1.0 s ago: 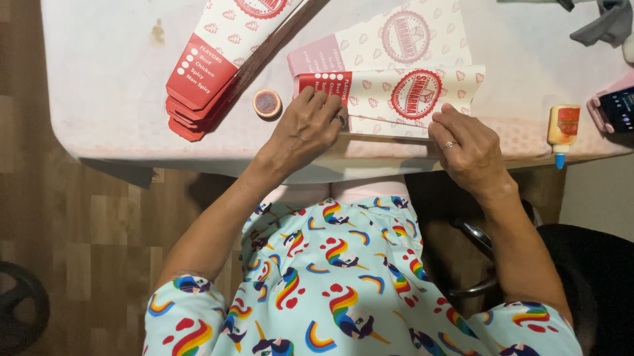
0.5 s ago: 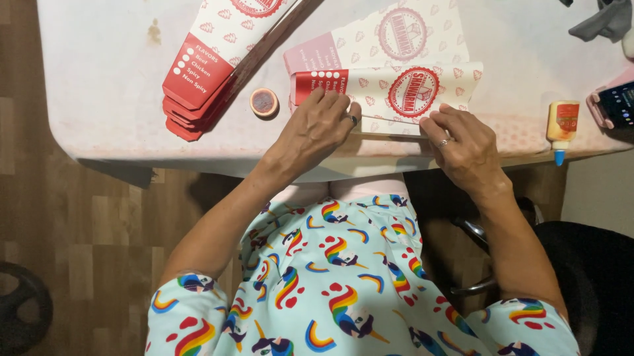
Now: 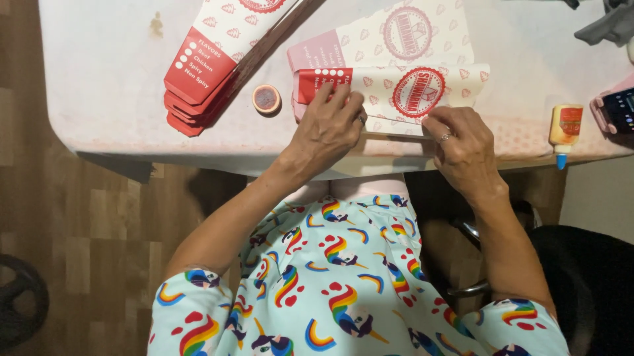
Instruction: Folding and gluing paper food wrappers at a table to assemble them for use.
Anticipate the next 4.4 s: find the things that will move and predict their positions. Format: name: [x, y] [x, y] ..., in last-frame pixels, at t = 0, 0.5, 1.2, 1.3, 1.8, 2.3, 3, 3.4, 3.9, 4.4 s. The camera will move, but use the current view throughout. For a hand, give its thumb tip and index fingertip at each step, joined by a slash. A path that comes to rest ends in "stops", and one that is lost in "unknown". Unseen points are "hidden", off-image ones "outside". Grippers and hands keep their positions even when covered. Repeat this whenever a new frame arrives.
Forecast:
red and white shawarma paper wrapper: [389, 92] [385, 88] [395, 96] [421, 86] [404, 81] [385, 87] [386, 86] [404, 81] [386, 85] [390, 76]
small round orange cap: [266, 98] [266, 98] hidden hidden hidden [469, 67] [472, 64] [484, 66] [499, 69] [499, 67]
left hand: [357, 115]/[356, 115] [363, 125]/[378, 109] [369, 128]/[374, 116] [366, 132]/[374, 122] [367, 144]/[383, 141] [353, 123]/[392, 109] [355, 131]/[393, 111] [358, 143]/[384, 132] [359, 110]/[362, 128] [359, 86]/[365, 85]
right hand: [439, 125]/[426, 125] [427, 129]/[411, 126] [262, 99]/[266, 102] [296, 82]/[295, 82] [295, 85]/[290, 80] [458, 76]/[459, 60] [457, 74]/[461, 57] [302, 91]/[295, 82] [498, 80]/[500, 66] [492, 80]/[505, 58]

